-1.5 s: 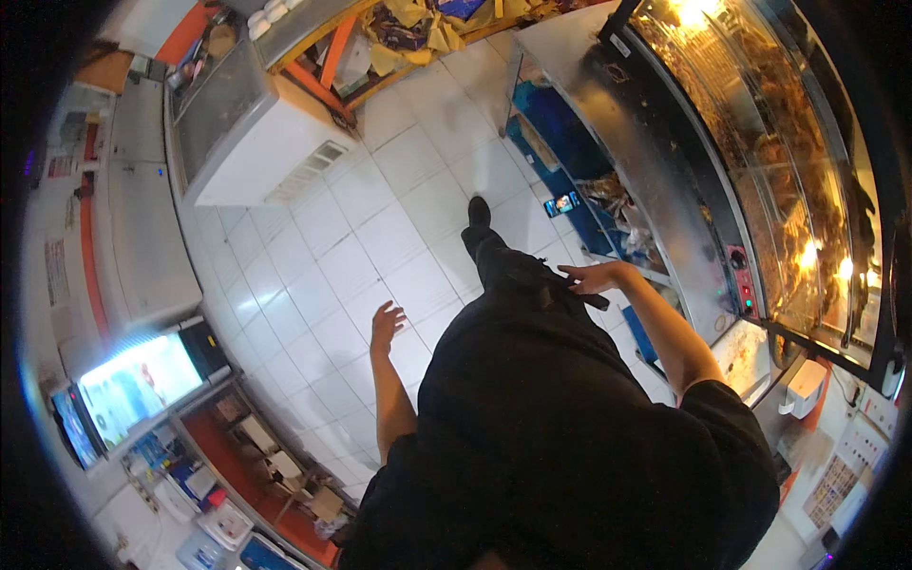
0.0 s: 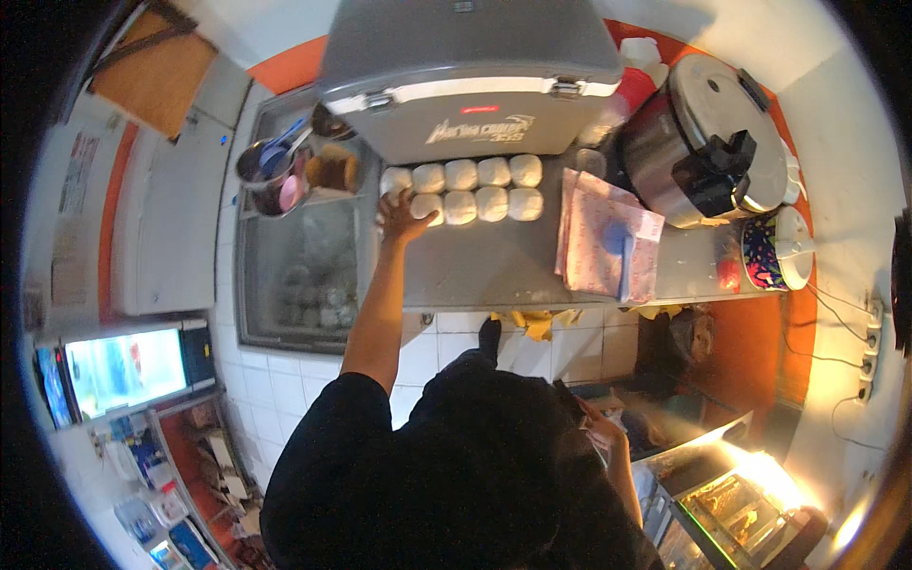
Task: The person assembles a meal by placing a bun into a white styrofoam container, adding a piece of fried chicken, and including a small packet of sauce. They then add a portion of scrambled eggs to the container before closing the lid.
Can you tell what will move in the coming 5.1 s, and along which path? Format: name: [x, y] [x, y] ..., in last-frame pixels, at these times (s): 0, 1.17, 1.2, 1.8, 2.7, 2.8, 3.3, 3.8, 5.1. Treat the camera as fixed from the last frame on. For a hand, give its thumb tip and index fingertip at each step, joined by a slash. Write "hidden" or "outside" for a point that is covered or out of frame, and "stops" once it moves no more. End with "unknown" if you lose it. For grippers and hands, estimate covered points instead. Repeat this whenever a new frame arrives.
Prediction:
white paper-wrapped bun: [395, 211] [411, 291] [419, 299] [597, 484] [619, 554] stops
white paper-wrapped bun: [426, 208] [464, 296] [477, 309] [535, 569] outside stops
left hand: [434, 217]/[407, 193] [424, 304]/[421, 276] [430, 314]/[429, 286] [591, 505]/[610, 488] outside unknown
right hand: [574, 431]/[571, 407] [459, 307]/[464, 281] [468, 323]/[473, 296] [540, 556]/[545, 551] outside outside outside outside outside

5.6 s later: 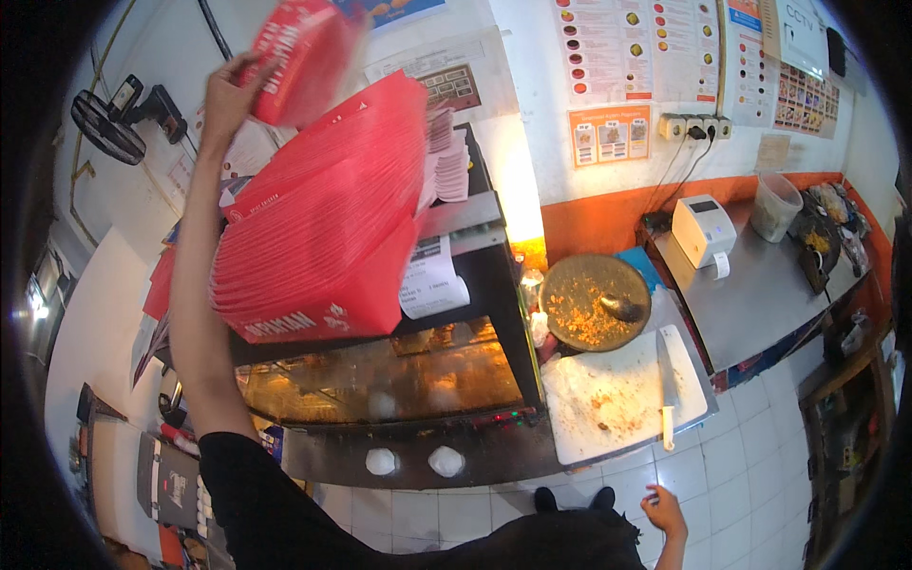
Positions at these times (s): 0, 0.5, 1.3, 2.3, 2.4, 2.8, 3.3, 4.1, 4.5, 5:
red and white takeaway box: [302, 60] [454, 177] [640, 366] [637, 372] stops
flat red and white box blank: hidden hidden [544, 429] [618, 499] [616, 496] [569, 512] [744, 43] [357, 132] hidden hidden
left hand: [272, 64]/[266, 60] [830, 222]/[805, 132] [603, 426]/[609, 410] outside outside [481, 514]/[461, 516] [401, 535]/[381, 508] [393, 542]/[378, 521] [476, 506]/[480, 489] [629, 428]/[636, 422]
right hand: [642, 503]/[648, 488] [825, 355]/[791, 284] [657, 419]/[658, 410] [688, 466]/[651, 432] [691, 486]/[664, 436] [694, 521]/[683, 507] unknown

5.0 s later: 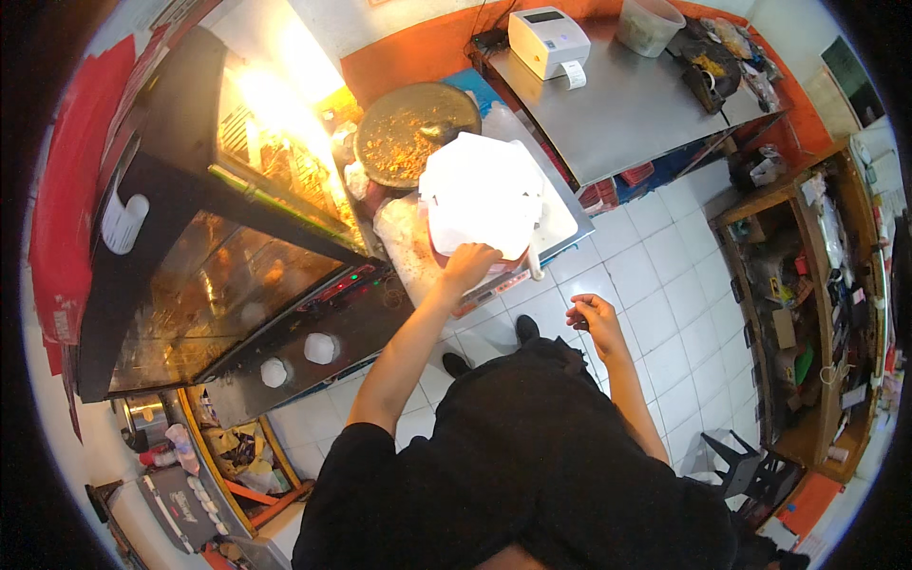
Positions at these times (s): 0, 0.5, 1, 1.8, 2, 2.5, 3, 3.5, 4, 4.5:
red and white takeaway box: [482, 198] [512, 181] [493, 221] [471, 287] [476, 308] [470, 310] [481, 300] [433, 325] [380, 334] [352, 341]
left hand: [490, 262]/[499, 254] [542, 230]/[535, 205] [512, 240]/[495, 222] [482, 308]/[476, 279] [471, 319]/[467, 294] [448, 328]/[438, 322] [448, 337]/[457, 306] [402, 313]/[417, 309] [377, 330]/[390, 312] [339, 351]/[354, 340]
right hand: [577, 300]/[570, 299] [544, 208]/[509, 205] [529, 173]/[503, 173] [492, 286]/[467, 265] [495, 301]/[469, 284] [513, 327]/[471, 274] [486, 224]/[478, 254] [493, 346]/[451, 317] [425, 333]/[403, 318] [386, 360]/[366, 340]

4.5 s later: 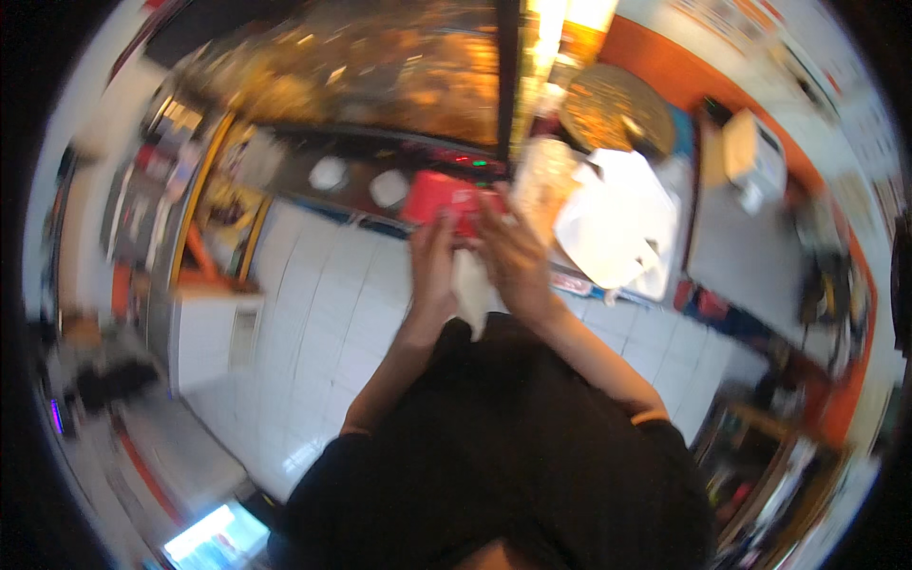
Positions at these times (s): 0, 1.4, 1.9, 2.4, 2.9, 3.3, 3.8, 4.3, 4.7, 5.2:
red and white takeaway box: [453, 209] [408, 170] [470, 183] [593, 309] [568, 314] [502, 269] [448, 205] stops
red and white takeaway box: [613, 221] [613, 221] [613, 221] [613, 221] [613, 221] [613, 221] [613, 221] [632, 271] [646, 381] [609, 402]
left hand: [435, 207]/[453, 211] [413, 140]/[430, 138] [469, 141]/[489, 149] [611, 306]/[613, 304] [573, 347]/[573, 341] [453, 327]/[462, 323] [414, 222]/[427, 212] [556, 328]/[593, 309] [639, 415]/[645, 399] [615, 411]/[640, 391]
right hand: [467, 250]/[470, 219] [415, 197]/[432, 170] [471, 213]/[489, 192] [598, 364]/[612, 355] [558, 373]/[602, 355] [533, 351]/[569, 302] [606, 276]/[612, 284] [594, 314]/[604, 303] [663, 419]/[675, 399] [651, 430]/[650, 415]

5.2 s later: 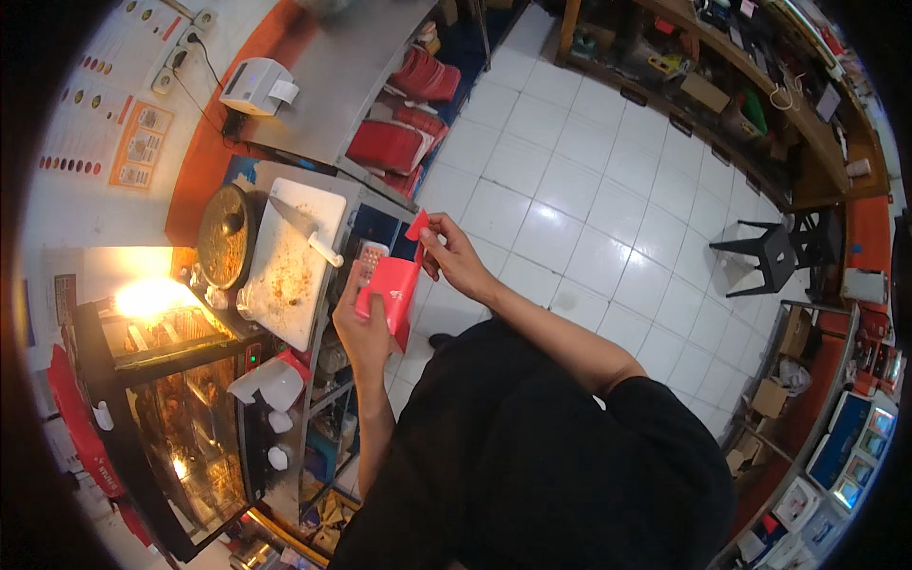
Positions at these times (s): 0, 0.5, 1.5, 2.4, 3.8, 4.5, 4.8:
red and white takeaway box: [390, 285] [385, 304] [493, 515] [474, 525] [284, 428] [276, 430] [259, 458]
left hand: [372, 294]/[357, 263] [374, 312]/[357, 273] [453, 532]/[441, 522] [457, 526]/[456, 516] [325, 477]/[324, 473] [289, 473]/[285, 462] [247, 478]/[247, 466]
right hand: [422, 231]/[417, 227] [402, 286]/[395, 260] [523, 506]/[486, 488] [520, 530]/[484, 541] [286, 415]/[292, 389] [240, 418]/[252, 410] [257, 477]/[241, 470]

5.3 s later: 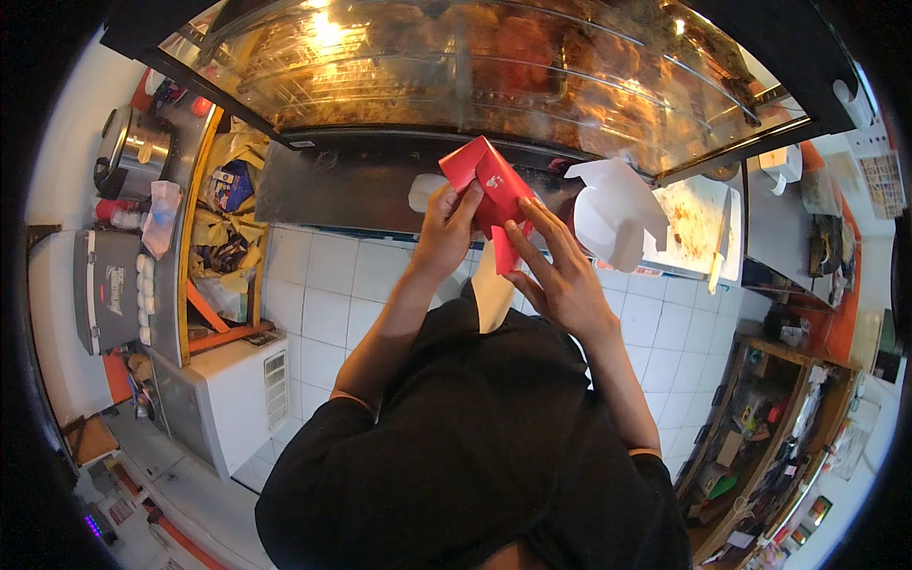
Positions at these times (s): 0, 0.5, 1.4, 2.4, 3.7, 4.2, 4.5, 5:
white paper-wrapped bun: [529, 203] [529, 203] [529, 203] [529, 203] hidden [522, 209] [517, 211] [570, 222]
red and white takeaway box: [492, 192] [488, 185] [487, 173] [491, 187] [480, 181] [445, 180] [438, 187] [451, 193]
left hand: [473, 181]/[490, 180] [492, 187]/[510, 190] [483, 181]/[504, 177] [507, 243]/[507, 234] [446, 205]/[422, 178] [447, 205]/[427, 178] [413, 203]/[393, 189] [415, 202]/[413, 200]
right hand: [508, 276]/[507, 225] [511, 226]/[520, 193] [503, 216]/[517, 194] [492, 253]/[532, 217] [515, 219]/[531, 210] [509, 215]/[533, 191] [511, 225]/[526, 195] [574, 233]/[568, 208]

